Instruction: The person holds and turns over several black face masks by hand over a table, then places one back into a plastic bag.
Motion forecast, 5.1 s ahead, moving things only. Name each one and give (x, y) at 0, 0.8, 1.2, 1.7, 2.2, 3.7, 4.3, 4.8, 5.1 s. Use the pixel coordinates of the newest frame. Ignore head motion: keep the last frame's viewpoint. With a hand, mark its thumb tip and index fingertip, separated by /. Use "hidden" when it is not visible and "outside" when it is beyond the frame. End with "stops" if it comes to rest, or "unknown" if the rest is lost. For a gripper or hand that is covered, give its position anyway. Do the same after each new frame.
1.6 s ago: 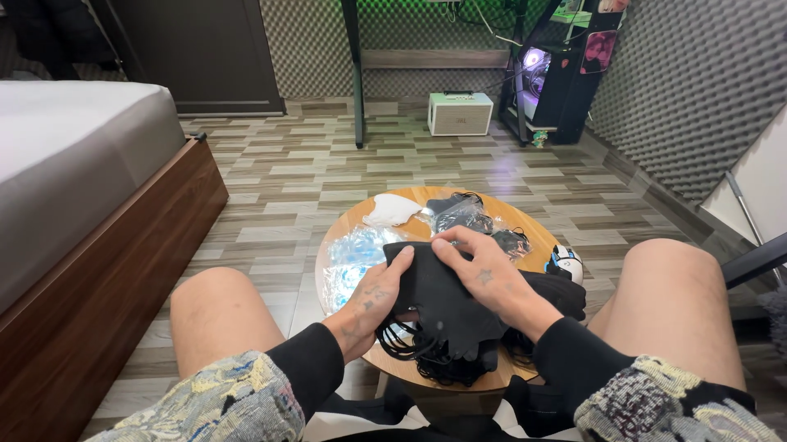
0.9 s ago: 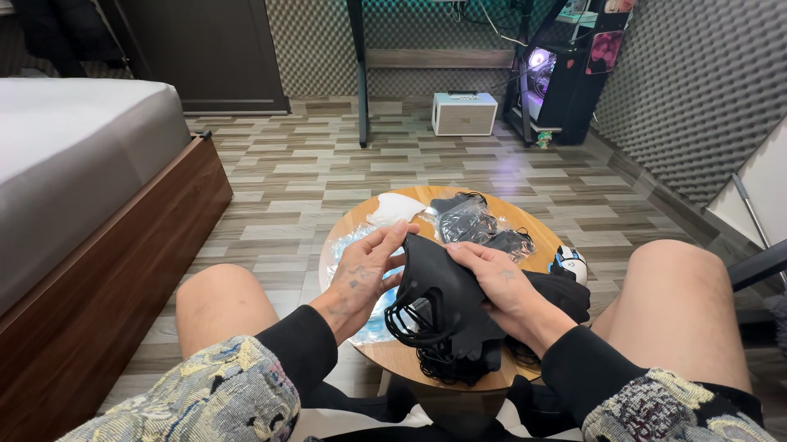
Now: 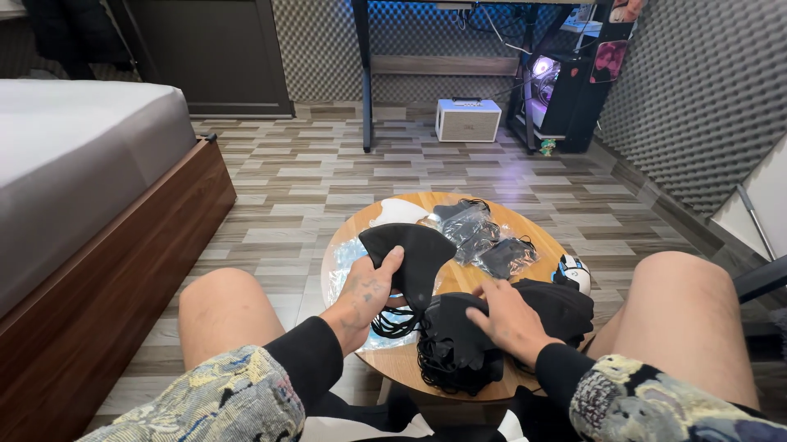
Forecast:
stack of black face masks: (408, 260) (409, 269) (404, 267) (397, 266) (421, 283) (440, 290) (418, 272) stops
black face mask: (460, 322) (466, 316) (483, 291) (453, 279) (433, 275) hidden hidden hidden hidden
left hand: (407, 239)/(409, 260) (399, 254)/(409, 267) (394, 255)/(407, 269) (396, 261)/(410, 274) (428, 268)/(438, 284) (399, 224)/(418, 240) (417, 251)/(413, 269) (415, 255)/(410, 272) (412, 257)/(408, 272)
right hand: (469, 313)/(476, 298) (490, 309)/(504, 308) (512, 267)/(503, 264) (478, 253)/(468, 261) (448, 249)/(454, 252) (454, 260)/(449, 277) (489, 282)/(487, 284) (495, 328)/(499, 295) (502, 298)/(502, 295)

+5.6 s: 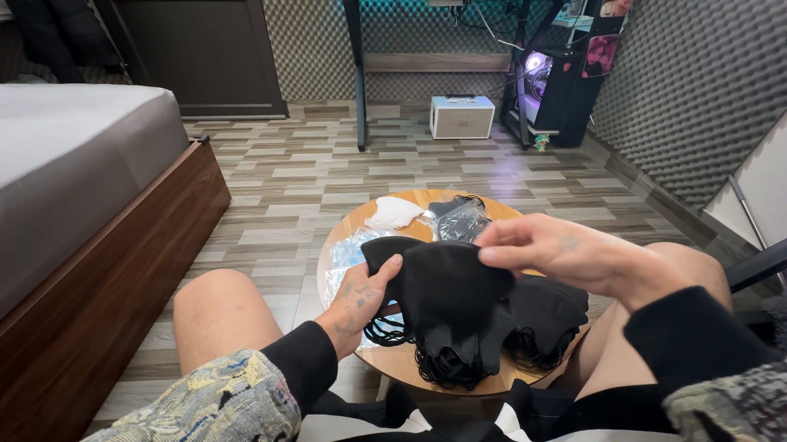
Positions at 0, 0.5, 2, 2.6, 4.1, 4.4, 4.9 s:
stack of black face masks: (391, 270) (422, 283) (437, 290) (415, 273) (408, 271) (403, 270) (421, 280)
black face mask: (453, 282) (432, 274) hidden hidden hidden hidden hidden
black face mask: hidden hidden hidden (463, 321) (465, 303) (486, 281) (432, 270)
left hand: (404, 252)/(408, 270) (430, 250)/(432, 279) (404, 228)/(415, 243) (417, 258)/(413, 266) (408, 257)/(402, 264) (400, 252)/(396, 259) (428, 259)/(424, 271)
right hand: (479, 259)/(477, 269) (454, 261)/(455, 247) (456, 252)/(445, 260) (472, 297)/(478, 290) (494, 288)/(493, 281) (515, 264)/(515, 264) (468, 263)/(466, 250)

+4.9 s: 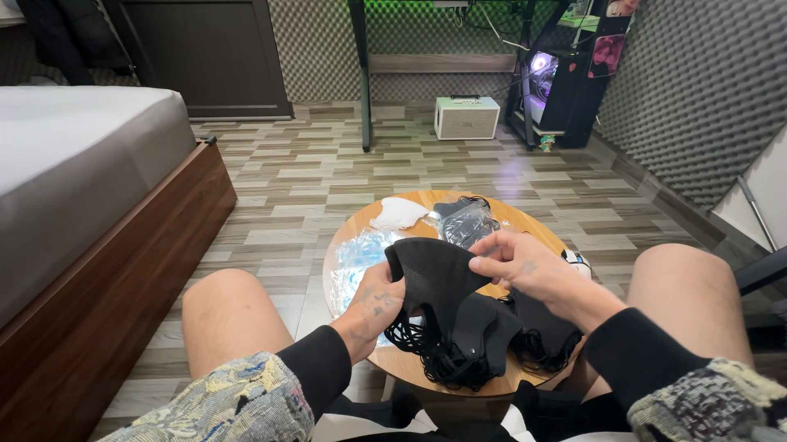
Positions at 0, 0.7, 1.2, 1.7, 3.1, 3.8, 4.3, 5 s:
stack of black face masks: (425, 282) (438, 281) (441, 288) (439, 289) (418, 273) (415, 274) (410, 275) (422, 283)
black face mask: hidden hidden hidden hidden (467, 321) (470, 315) (488, 274) (429, 271)
left hand: (433, 261)/(429, 274) (427, 248)/(433, 265) (407, 227)/(418, 233) (409, 226)/(424, 244) (420, 261)/(415, 274) (415, 264)/(411, 274) (411, 263)/(405, 273) (431, 267)/(422, 270)
right hand: (473, 266)/(471, 253) (461, 248)/(455, 247) (466, 260)/(460, 268) (460, 257)/(450, 265) (480, 327)/(493, 307) (496, 315)/(498, 312) (521, 268)/(521, 275) (466, 261)/(472, 260)

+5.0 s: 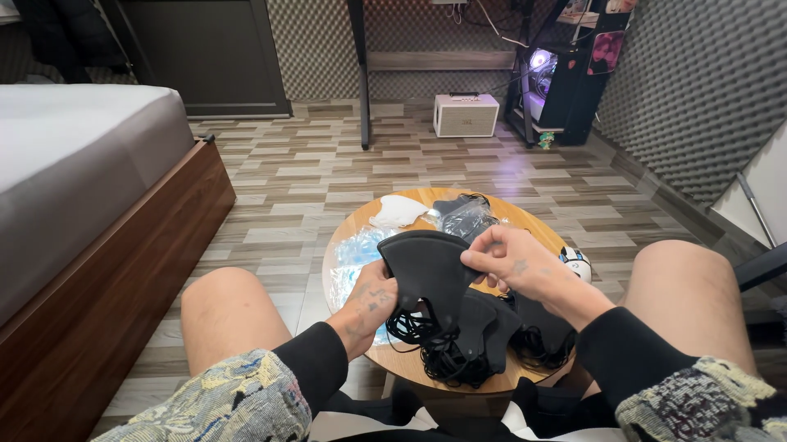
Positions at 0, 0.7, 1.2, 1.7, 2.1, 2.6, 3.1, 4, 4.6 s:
stack of black face masks: (421, 280) (433, 274) (439, 278) (445, 280) (452, 282) (445, 283) (485, 285) (476, 289) (458, 305)
clear plastic bag: hidden hidden hidden hidden (365, 292) (365, 292) (365, 292) (389, 263) (395, 272)
left hand: (430, 265)/(421, 267) (405, 216)/(441, 255) (425, 231)/(427, 246) (415, 217)/(427, 223) (452, 261)/(442, 257) (430, 270)/(430, 264) (351, 317)/(342, 307) (392, 248)/(383, 239) (400, 247)/(396, 251)
right hand: (465, 258)/(471, 257) (470, 249)/(473, 256) (462, 245)/(455, 255) (466, 249)/(462, 267) (476, 249)/(466, 257) (465, 270)/(452, 268) (493, 267)/(496, 271) (495, 271)/(480, 281) (465, 282)/(459, 280)

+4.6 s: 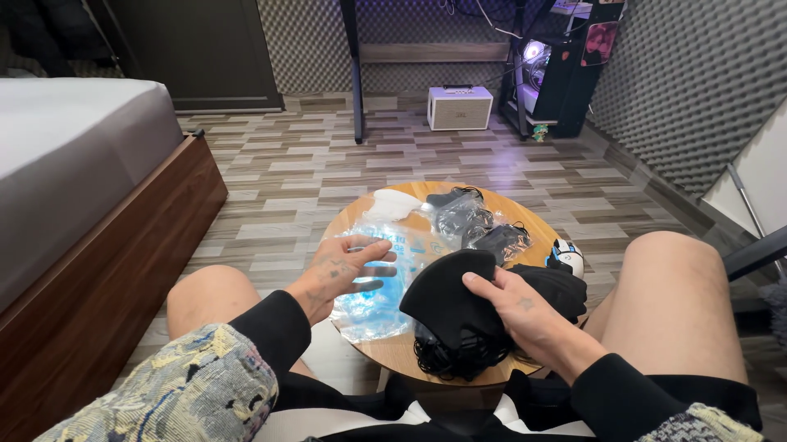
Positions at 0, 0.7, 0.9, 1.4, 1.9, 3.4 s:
stack of black face masks: (453, 298) (478, 247) (474, 251) (448, 267) (436, 293) (428, 259)
clear plastic bag: (387, 268) (410, 271) (420, 276) (431, 268) (427, 279) (434, 251)
left hand: (393, 242)/(390, 246) (411, 265)/(410, 260) (425, 274)/(425, 267) (428, 267)/(426, 262) (436, 245)/(407, 197) (432, 255)/(425, 254)
right hand: (458, 276)/(453, 273) (487, 230)/(482, 217) (469, 242)/(464, 242) (462, 264)/(460, 268) (449, 285)/(439, 288) (463, 290)/(450, 301)

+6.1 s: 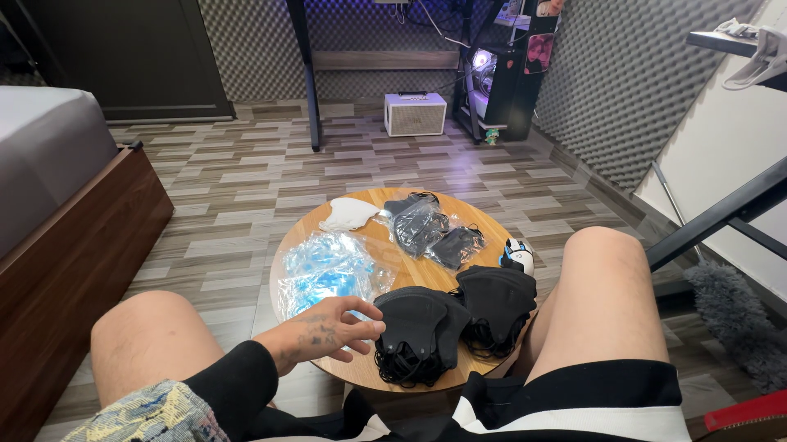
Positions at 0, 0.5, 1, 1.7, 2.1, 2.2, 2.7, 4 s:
black face mask: (421, 319) (421, 319) (421, 319) (421, 319) (421, 319) (414, 319) (384, 297) (360, 298)
left hand: (386, 324)/(383, 325) (385, 326)/(382, 328) (377, 336)/(373, 338) (365, 350)/(361, 347) (363, 349)/(362, 345) (363, 344)/(363, 339) (391, 287)/(380, 293) (378, 279)/(374, 292)

